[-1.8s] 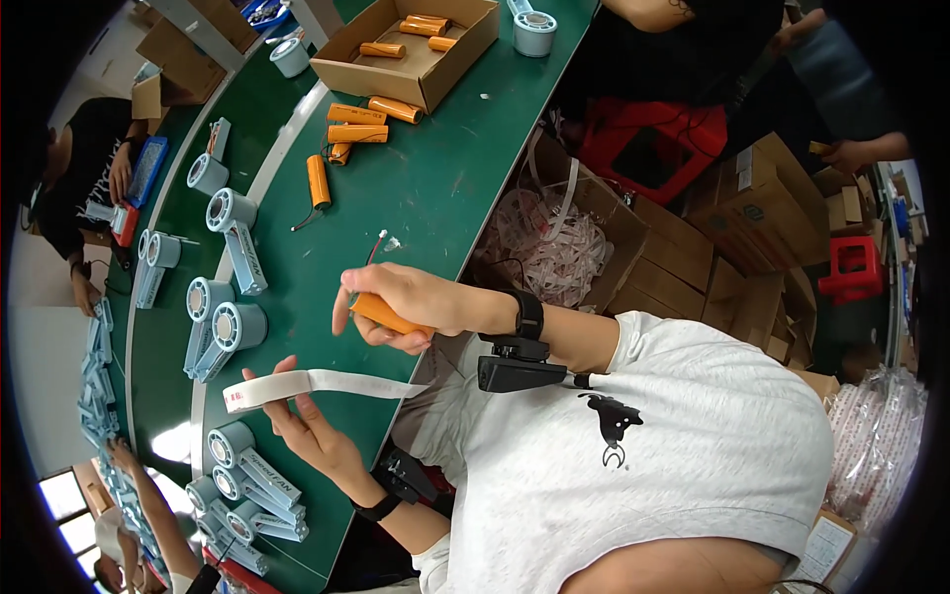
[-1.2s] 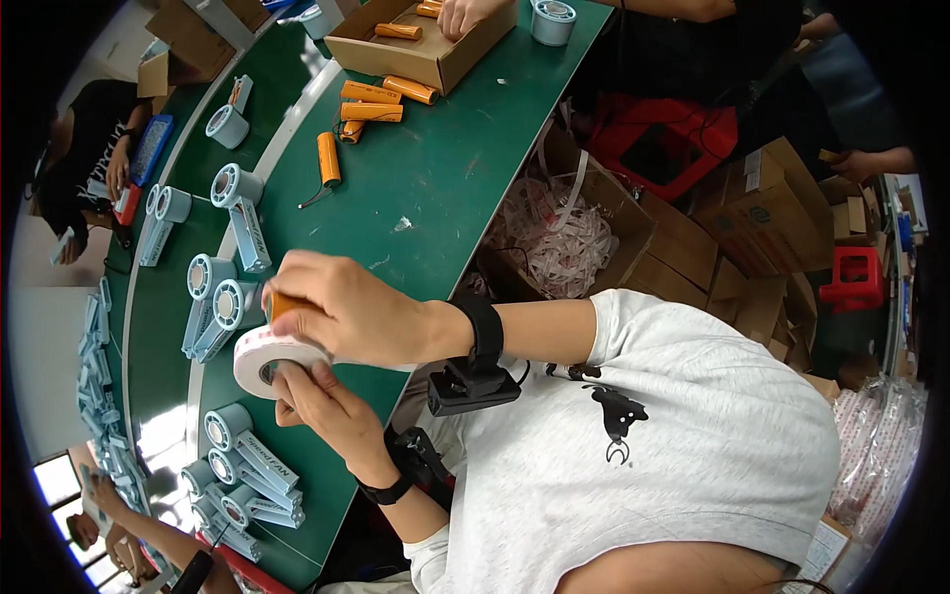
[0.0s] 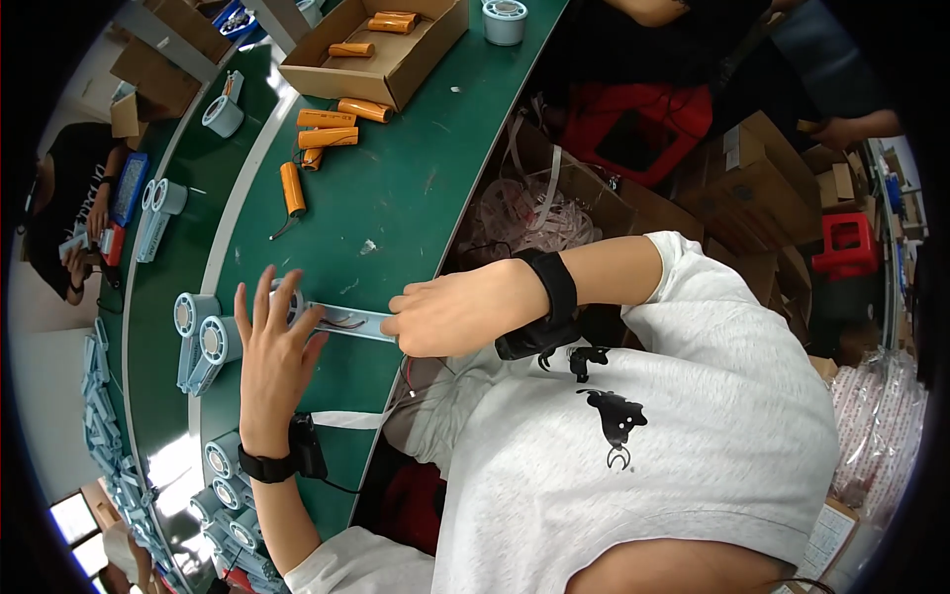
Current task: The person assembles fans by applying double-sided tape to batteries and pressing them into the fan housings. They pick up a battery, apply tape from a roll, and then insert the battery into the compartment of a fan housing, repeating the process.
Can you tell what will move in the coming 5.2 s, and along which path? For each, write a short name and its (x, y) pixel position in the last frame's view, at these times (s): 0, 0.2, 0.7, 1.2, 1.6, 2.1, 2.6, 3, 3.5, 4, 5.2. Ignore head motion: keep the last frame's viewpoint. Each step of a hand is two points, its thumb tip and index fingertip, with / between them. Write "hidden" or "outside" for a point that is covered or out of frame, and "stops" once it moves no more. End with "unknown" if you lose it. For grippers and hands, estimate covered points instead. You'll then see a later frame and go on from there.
white double-sided tape roll: (291, 432) (289, 433) (282, 439) (282, 439) (282, 439) (282, 439) (295, 447) (253, 474) (282, 435) (275, 431) (268, 444)
orange battery with wire: (282, 274) (304, 281) (358, 299) (354, 332) (356, 346) (174, 264) (180, 269) stops
orange battery with wire: (292, 189) (292, 189) (292, 189) (292, 189) (292, 189) (296, 232) (336, 371) (358, 425) (316, 392) (293, 382) (323, 375)
light blue fan housing: (324, 315) (343, 316) (332, 314) (335, 336) (331, 345) (174, 283) (217, 149) stops
left hand: (312, 339)/(315, 318) (332, 343)/(332, 330) (336, 330)/(316, 338) (331, 339)/(318, 316) (304, 347)/(295, 291) (175, 298)/(164, 290) (329, 445)/(299, 434) (274, 439)/(245, 430) (312, 409)/(277, 396) (296, 403)/(285, 401) (283, 428)/(278, 428)
right hand: (436, 345)/(442, 334) (447, 344)/(448, 333) (360, 320)/(346, 298) (365, 320)/(358, 310) (338, 314)/(318, 297) (284, 231)/(278, 225) (336, 398)/(339, 384) (361, 443)/(355, 424) (316, 395)/(298, 379) (275, 350)/(268, 342) (330, 391)/(317, 361)

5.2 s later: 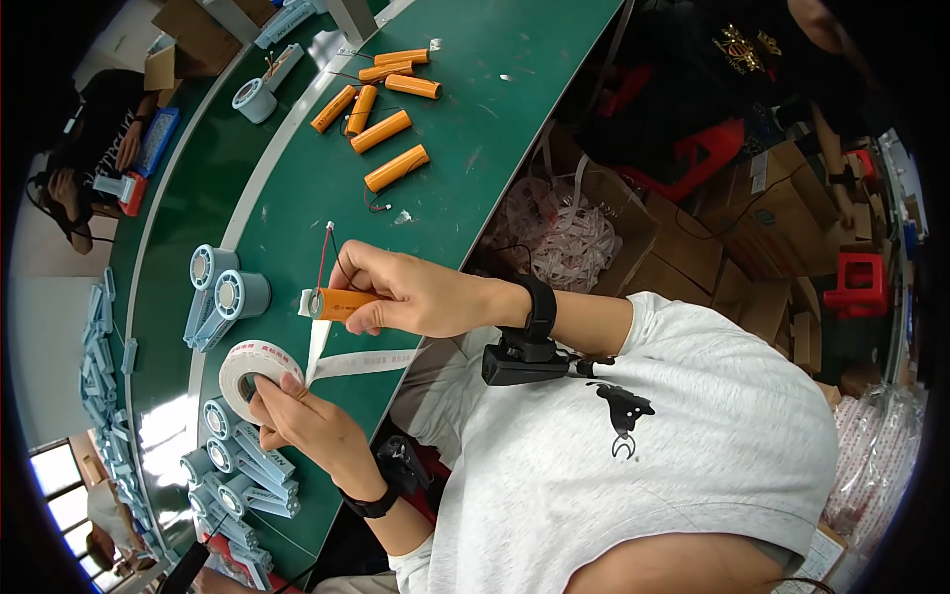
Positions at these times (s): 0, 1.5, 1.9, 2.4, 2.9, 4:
white double-sided tape roll: (261, 380) (295, 434) (309, 440) stops
orange battery with wire: (346, 304) hidden (381, 381) (417, 365) (341, 336) (341, 357)
light blue fan housing: (232, 306) (231, 305) (295, 353) (328, 342) (325, 351) (316, 358)
left hand: (281, 375)/(276, 379) (301, 440)/(297, 438) (292, 371)/(283, 333) (317, 360)/(314, 352) (323, 361)/(313, 359) (325, 359)/(305, 369)
right hand: (348, 333)/(338, 298) (225, 374)/(229, 364) (410, 363)/(399, 351) (450, 360)/(428, 352) (360, 347)/(332, 321) (356, 344)/(338, 338)

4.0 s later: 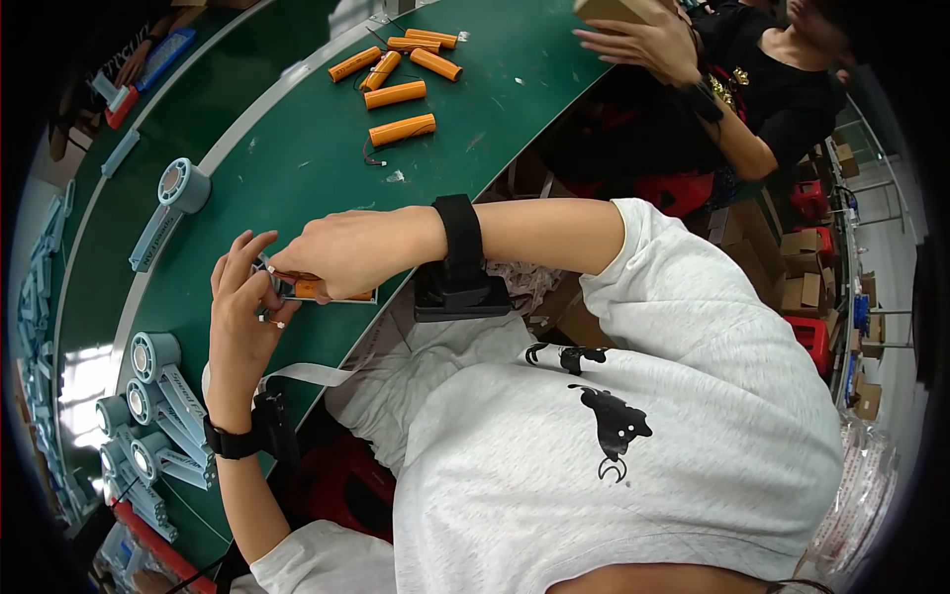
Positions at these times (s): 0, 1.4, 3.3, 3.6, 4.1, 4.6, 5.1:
white double-sided tape roll: (254, 384) (254, 384) (221, 279) (234, 287) (246, 290) (264, 318) (242, 373)
orange battery with wire: (315, 290) (221, 69) outside outside outside hidden hidden
orange battery with wire: (401, 129) (391, 134) (407, 149) (383, 186) (325, 159) (280, 108) (213, 284)
light blue fan housing: (288, 285) (209, 90) outside stops
light blue fan housing: (172, 205) (172, 205) (172, 205) (172, 205) (172, 205) (172, 205) (179, 233)
left hand: (282, 304)/(261, 307) (193, 101)/(189, 89) (263, 309)/(215, 272) (269, 316)/(229, 281) (281, 315)/(252, 293) (292, 341)/(270, 335) (205, 390)/(197, 378)
right hand: (322, 290)/(304, 281) (387, 134)/(385, 117) (314, 155)/(291, 209) (306, 199)/(295, 243) (263, 249)/(265, 231) (227, 133)/(220, 141) (225, 307)/(228, 294)

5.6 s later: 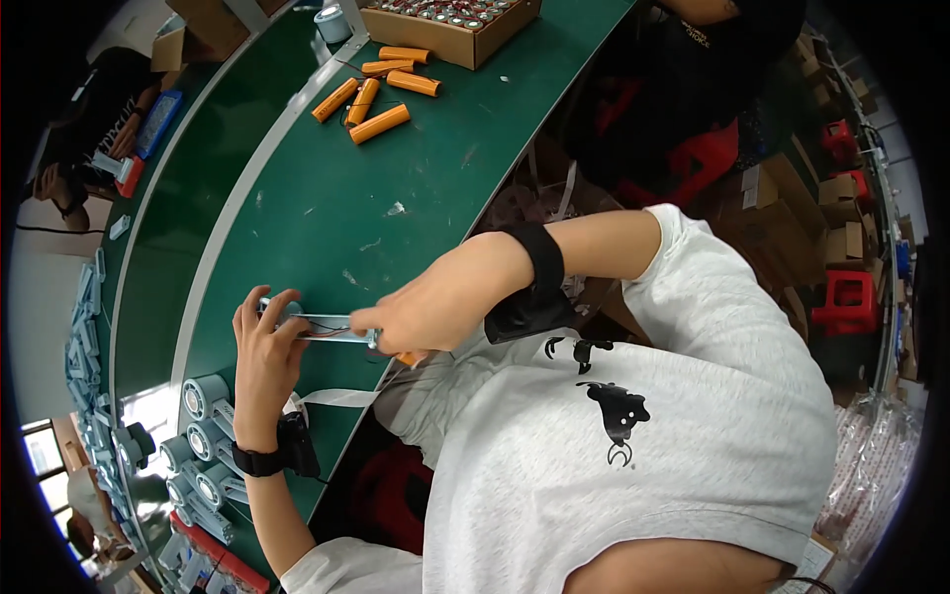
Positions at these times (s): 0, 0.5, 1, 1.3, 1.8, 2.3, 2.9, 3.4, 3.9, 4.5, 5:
white double-sided tape roll: (294, 413) (294, 413) (294, 413) (294, 413) (294, 413) (294, 413) (203, 400) (263, 341) (256, 347) (345, 289) (324, 221)
orange battery with wire: (411, 355) (334, 307) (314, 326) (319, 326) (204, 168) (222, 130) stops
orange battery with wire: (378, 123) (378, 123) (378, 123) (378, 123) (382, 128) (392, 204) (350, 356) (304, 294) (297, 256) (390, 44) (269, 473)
light blue fan housing: (315, 322) (309, 318) (292, 335) (289, 332) (184, 206) (211, 156) stops
left hand: (301, 342)/(301, 325) (311, 339)/(292, 335) (302, 339)/(271, 349) (298, 345)/(279, 337) (169, 271)/(163, 235) (260, 415)/(243, 400) (242, 394)/(200, 372) (291, 351)/(264, 326) (274, 342)/(277, 351) (355, 295)/(355, 290) (172, 388)/(175, 331)
right hand: (424, 346)/(416, 337) (326, 324)/(311, 305) (339, 323)/(336, 318) (332, 324)/(316, 321) (395, 126)/(389, 116) (407, 234)/(384, 214) (349, 412)/(341, 388) (308, 317)/(298, 289) (290, 270)/(293, 264) (384, 34)/(369, 34) (293, 470)/(281, 458)

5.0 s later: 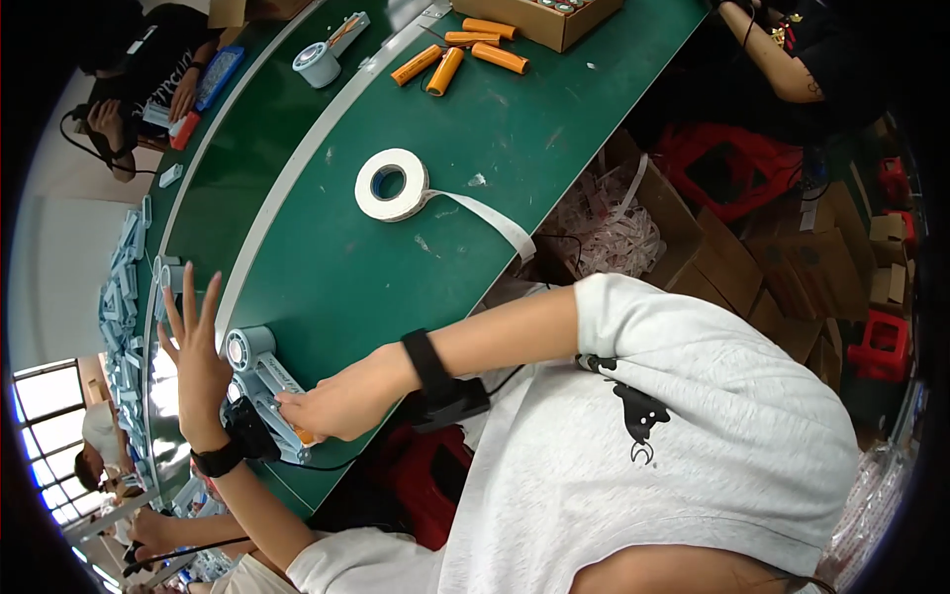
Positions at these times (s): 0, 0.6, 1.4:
orange battery with wire: (304, 432) (331, 389) (386, 310)
light blue fan housing: (267, 367) (372, 327) (373, 310)
left hand: (213, 343)/(221, 288) (362, 340)/(358, 329) (370, 329)/(356, 332)
right hand: (329, 430)/(318, 418) (479, 353)/(469, 340) (403, 311)/(384, 304)

